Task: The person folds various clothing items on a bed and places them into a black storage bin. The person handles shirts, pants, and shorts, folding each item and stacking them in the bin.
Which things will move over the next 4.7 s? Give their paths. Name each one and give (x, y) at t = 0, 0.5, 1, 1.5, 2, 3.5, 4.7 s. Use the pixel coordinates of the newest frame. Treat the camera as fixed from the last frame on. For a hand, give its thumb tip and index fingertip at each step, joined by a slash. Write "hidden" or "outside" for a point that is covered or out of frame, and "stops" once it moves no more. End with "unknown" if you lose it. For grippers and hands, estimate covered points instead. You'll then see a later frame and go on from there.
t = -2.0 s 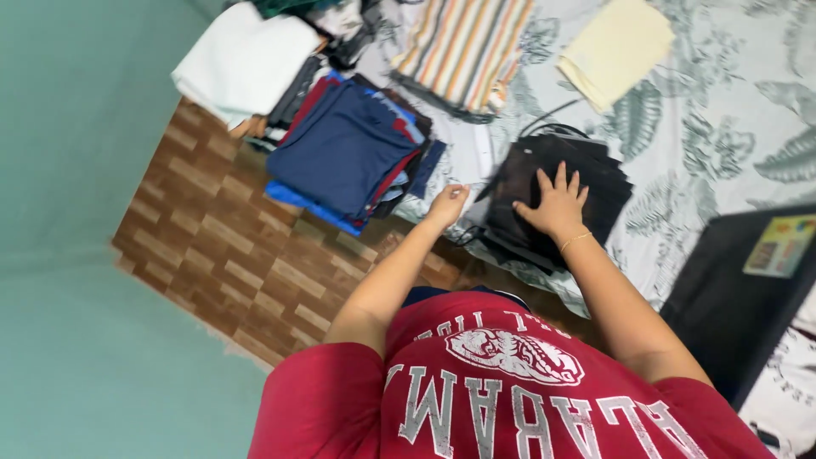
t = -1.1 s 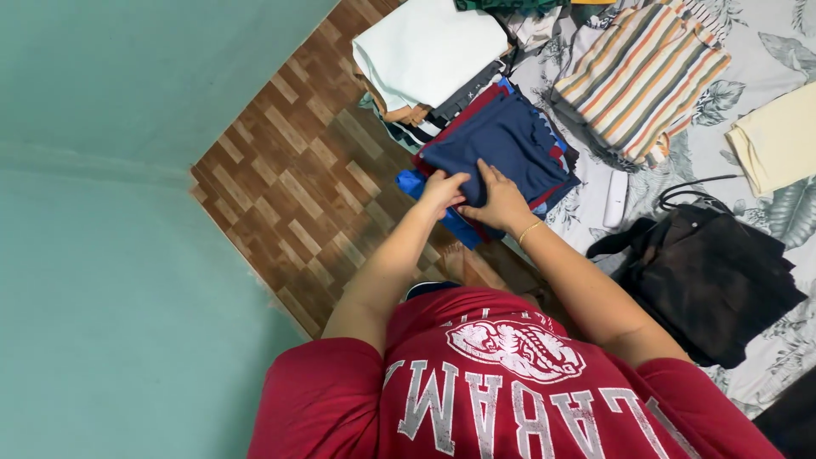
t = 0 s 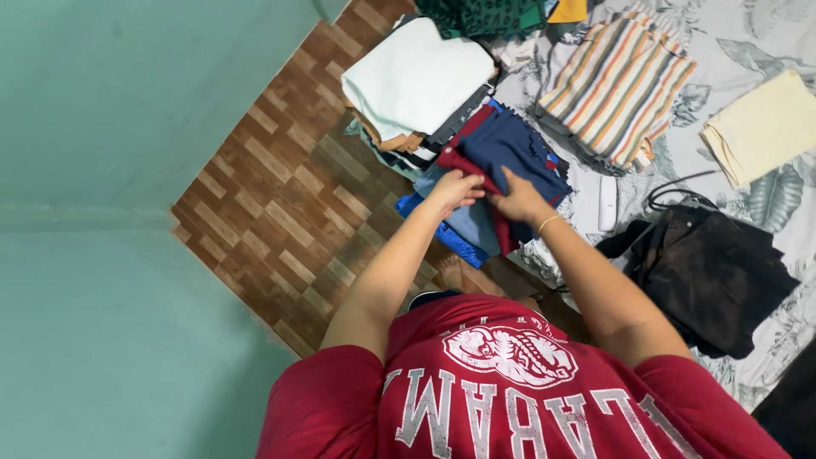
folded navy and maroon garments: (505, 163) (597, 170) outside outside outside outside outside
left hand: (481, 175)/(480, 177) (562, 155)/(562, 152) (794, 317)/(812, 343) outside outside outside (739, 307)/(740, 295)
right hand: (486, 196)/(501, 161) (630, 182)/(611, 177) outside outside outside outside (789, 347)/(790, 331)

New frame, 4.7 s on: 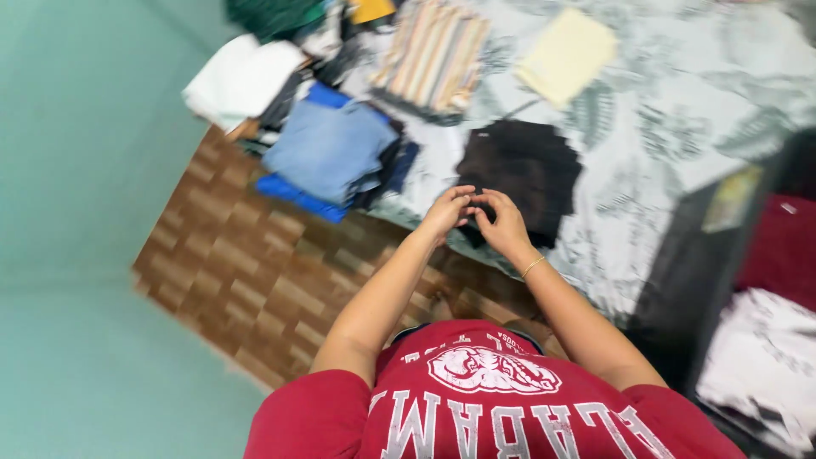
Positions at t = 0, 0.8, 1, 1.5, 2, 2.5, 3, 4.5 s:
light blue denim shorts: (329, 150) (329, 150) (324, 159) (329, 148) (351, 130) (451, 118) (543, 194) (578, 209)
folded bright blue shirt: (298, 199) (298, 199) (298, 199) (298, 199) (298, 199) (298, 199) (298, 199) (371, 170)
left hand: (466, 198)/(472, 191) (319, 183)/(313, 189) (310, 185)/(293, 204) (316, 163)/(318, 166) (332, 131)/(333, 128) (402, 133)/(411, 126) (408, 139)/(417, 137) (314, 195)/(294, 175)
right hand: (479, 211)/(478, 199) (349, 183)/(348, 177) (335, 172)/(334, 168) (313, 184)/(317, 145) (349, 147)/(358, 117) (436, 142)/(456, 108) (525, 239)/(522, 191) (367, 187)/(388, 188)

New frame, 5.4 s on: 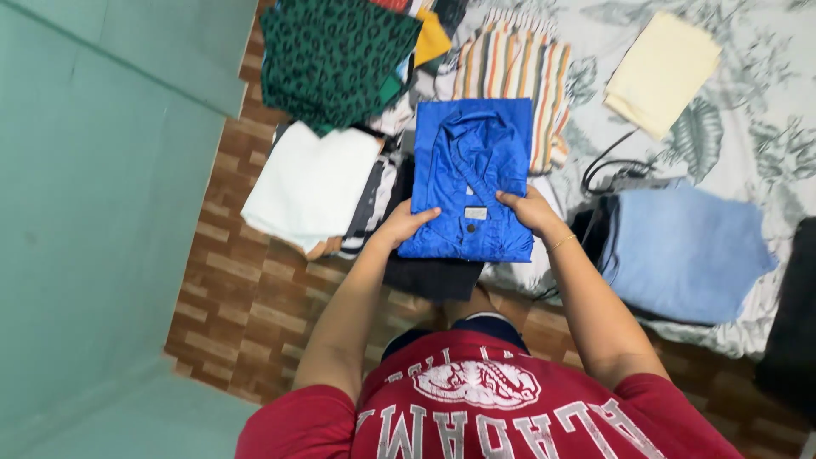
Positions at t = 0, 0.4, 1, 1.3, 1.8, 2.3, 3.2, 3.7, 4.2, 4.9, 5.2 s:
folded bright blue shirt: (473, 179) (539, 49) (517, 75) (523, 109) stops
folded black shorts: (431, 274) (431, 274) (431, 274) (431, 274) (431, 274) (409, 265) (451, 271) (499, 245) (707, 194) (787, 165) (754, 153)
left hand: (437, 211)/(438, 203) (489, 99)/(481, 94) (482, 133)/(454, 111) (460, 168)/(442, 145) (406, 279)/(407, 250) (390, 271)/(374, 256) (443, 233)/(450, 233) (408, 209)/(428, 217) (487, 200)/(495, 203) (545, 193)/(545, 195) (522, 196)/(518, 196)
right hand: (498, 196)/(495, 190) (552, 91)/(551, 90) (521, 120)/(525, 97) (497, 132)/(499, 106) (475, 238)/(482, 212) (470, 268)/(487, 265) (522, 267)/(475, 268) (543, 253)/(520, 247) (716, 210)/(682, 199) (780, 182)/(770, 183) (708, 170)/(712, 156)

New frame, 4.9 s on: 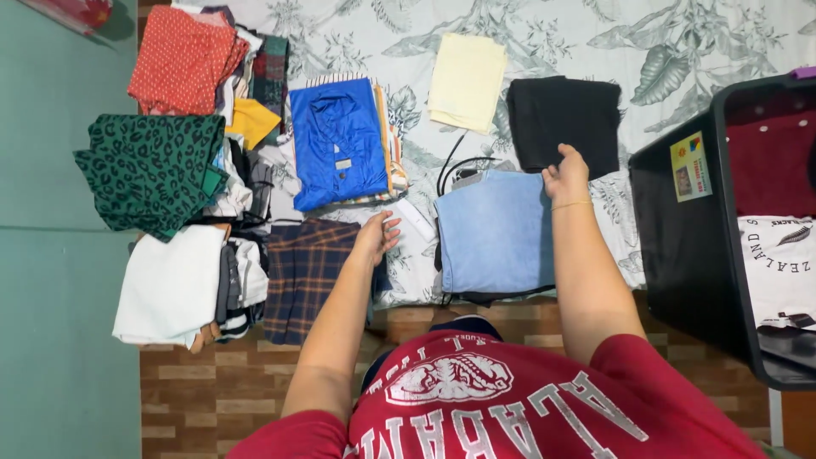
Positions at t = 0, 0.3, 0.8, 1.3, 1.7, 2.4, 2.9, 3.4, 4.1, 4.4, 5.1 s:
folded black shorts: (564, 125) (542, 122) stops
navy and orange plaid garment: (312, 278) (312, 278) (312, 278) (333, 265) (324, 270) (322, 268) (332, 269) (331, 267) (485, 162) (572, 132) (578, 105)
left hand: (384, 211)/(391, 211) (369, 219)/(372, 219) (304, 300)/(300, 303) (296, 323)/(294, 322) (311, 314)/(305, 306) (284, 282)/(283, 270) (317, 290)/(316, 279) (310, 293)/(310, 287) (392, 222)/(395, 221) (427, 203)/(425, 202) (406, 225)/(398, 222)
right hand: (562, 141)/(564, 142) (489, 153)/(493, 139) (374, 266)/(371, 259) (360, 293)/(375, 291) (327, 293)/(336, 274) (342, 284)/(351, 273) (348, 272)/(351, 274) (339, 278)/(341, 276) (505, 177)/(495, 163) (599, 126)/(585, 118) (529, 143)/(534, 131)

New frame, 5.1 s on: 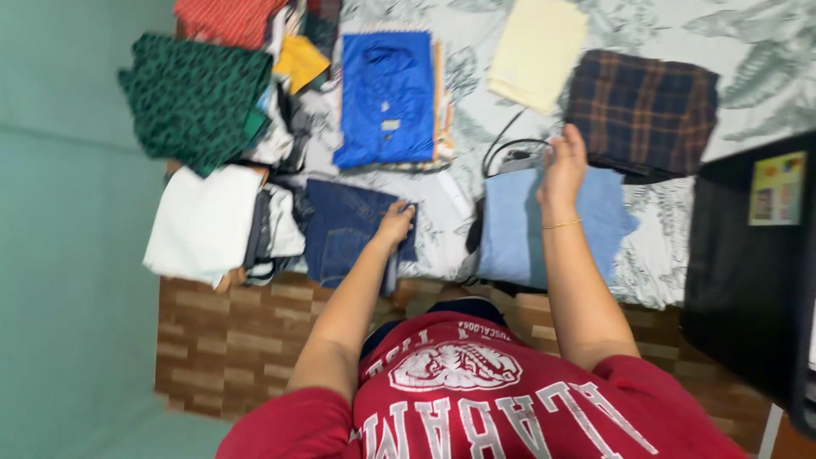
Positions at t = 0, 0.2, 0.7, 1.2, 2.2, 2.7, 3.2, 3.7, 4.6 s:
dark blue denim shorts: (354, 232) (354, 232) (354, 232) (331, 243) (330, 250) (299, 243) (328, 254) (330, 234) (370, 65)
left hand: (413, 208)/(406, 203) (376, 226)/(367, 223) (328, 276)/(314, 273) (334, 280)/(332, 274) (340, 269)/(371, 265) (332, 228)/(328, 206) (306, 240)/(328, 216) (296, 229)/(327, 228) (348, 114)/(328, 100)
right hand: (558, 139)/(566, 125) (456, 180)/(454, 171) (401, 246)/(422, 244) (377, 245)/(389, 248) (390, 261)/(380, 255) (408, 285)/(395, 286) (435, 232)/(400, 216) (414, 221)/(394, 218) (426, 102)/(425, 113)

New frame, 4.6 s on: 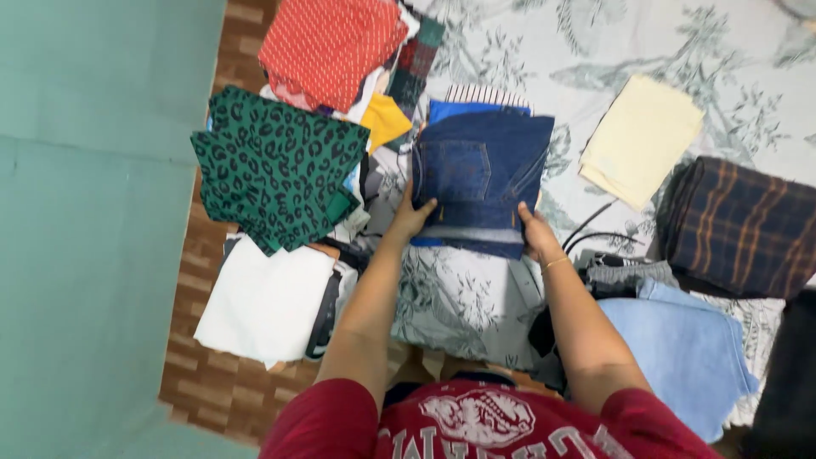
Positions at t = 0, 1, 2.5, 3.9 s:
dark blue denim shorts: (479, 176) (475, 205) (452, 228) (452, 228)
green leopard-print garment: (281, 166) (281, 166) (281, 166) (277, 226)
left hand: (435, 206)/(412, 182) (450, 255)/(450, 217) (325, 256)/(298, 208) (235, 278)/(247, 237)
right hand: (522, 210)/(513, 213) (456, 245)/(467, 212) (348, 295)/(350, 276) (351, 269)/(333, 258)

